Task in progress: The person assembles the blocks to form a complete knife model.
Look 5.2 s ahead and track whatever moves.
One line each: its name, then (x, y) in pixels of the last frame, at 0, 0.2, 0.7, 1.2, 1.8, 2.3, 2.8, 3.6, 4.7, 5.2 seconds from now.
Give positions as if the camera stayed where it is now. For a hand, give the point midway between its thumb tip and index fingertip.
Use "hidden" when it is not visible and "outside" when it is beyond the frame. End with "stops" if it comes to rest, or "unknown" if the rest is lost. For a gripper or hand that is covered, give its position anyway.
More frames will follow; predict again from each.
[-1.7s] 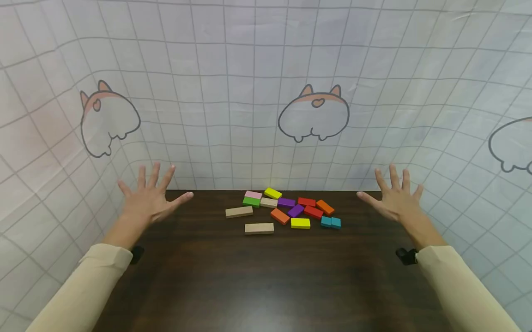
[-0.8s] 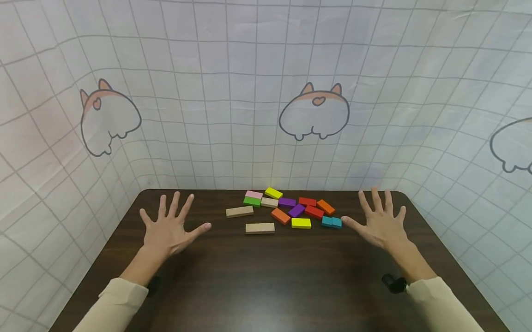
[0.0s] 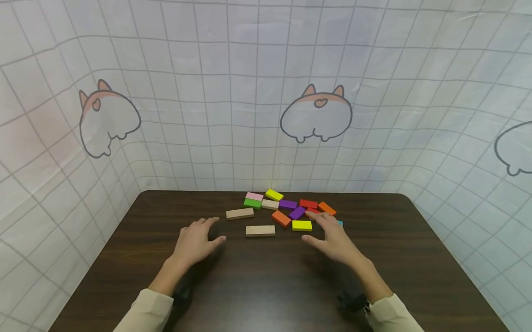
long plain wooden block: (240, 214) (240, 214) (240, 214) (240, 214) (240, 213) (236, 217) (229, 227) (232, 239) stops
long plain wooden block: (260, 231) (260, 231) (260, 231) (260, 231) (260, 231) (260, 231) (263, 232) (272, 241) (263, 237) (262, 237)
left hand: (223, 225) (224, 220) (224, 213) (227, 212) (230, 212) (227, 216) (220, 225) (222, 238) stops
right hand: (301, 222) (291, 223) (277, 224) (271, 223) (270, 225) (270, 229) (272, 230) (283, 239) (273, 235) (272, 235)

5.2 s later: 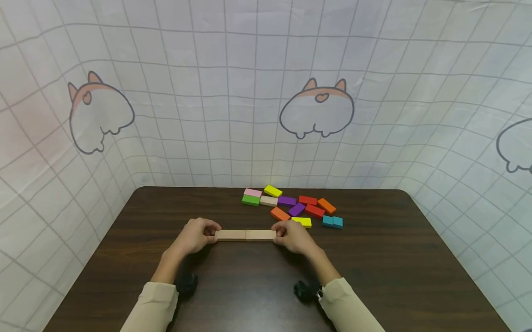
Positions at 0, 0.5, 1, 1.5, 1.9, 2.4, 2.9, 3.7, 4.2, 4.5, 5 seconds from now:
yellow block: (302, 222) (302, 222) (302, 222) (302, 222) (302, 222) (300, 223) (300, 229) (290, 235) (285, 235) stops
right hand: (271, 233) (272, 232) (272, 232) (280, 224) (304, 213) (305, 220) (304, 226) (295, 233) (291, 232) stops

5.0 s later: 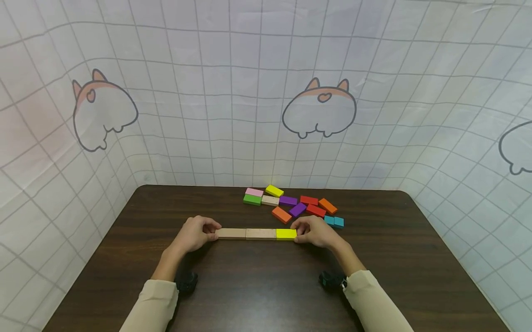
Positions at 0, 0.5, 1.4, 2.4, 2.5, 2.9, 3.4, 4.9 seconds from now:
orange block: (328, 206) (328, 206) (328, 206) (333, 206) (334, 205) (334, 207) (326, 227) (309, 236)
right hand: (291, 232) (302, 216) (328, 203) (332, 205) (333, 205) (334, 207) (326, 225) (310, 233)

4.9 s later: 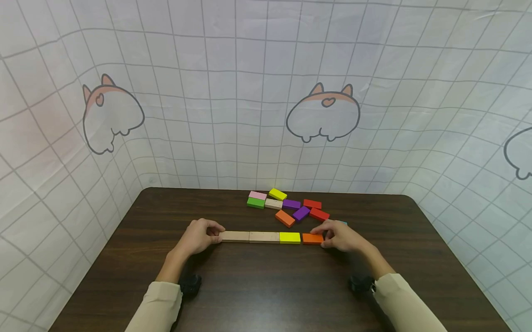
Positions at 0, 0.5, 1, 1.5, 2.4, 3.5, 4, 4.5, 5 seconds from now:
light orange block: (285, 219) (285, 219) (285, 219) (285, 219) (285, 219) (285, 218) (299, 220) (324, 227) (337, 237)
right hand: (313, 236) (311, 235) (311, 235) (309, 225) (285, 217) (285, 218) (298, 218) (321, 224) (334, 235)

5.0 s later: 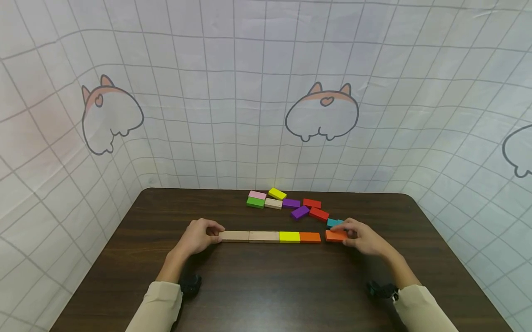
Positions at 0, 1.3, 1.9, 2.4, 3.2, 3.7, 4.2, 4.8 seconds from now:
red block: (319, 214) (319, 214) (319, 214) (319, 214) (319, 214) (318, 213) (316, 212) (305, 231)
right hand: (333, 234) (328, 236) (328, 235) (327, 233) (319, 208) (317, 210) (314, 211) (303, 229)

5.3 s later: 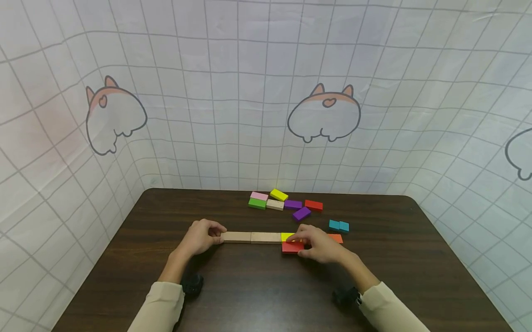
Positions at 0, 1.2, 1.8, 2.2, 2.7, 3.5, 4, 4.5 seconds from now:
red block: (293, 247) (283, 252) (281, 250) (278, 248) (274, 247) stops
right hand: (290, 244) (288, 249) (285, 248) (282, 246) (278, 245) (276, 244) (276, 245) (293, 222)

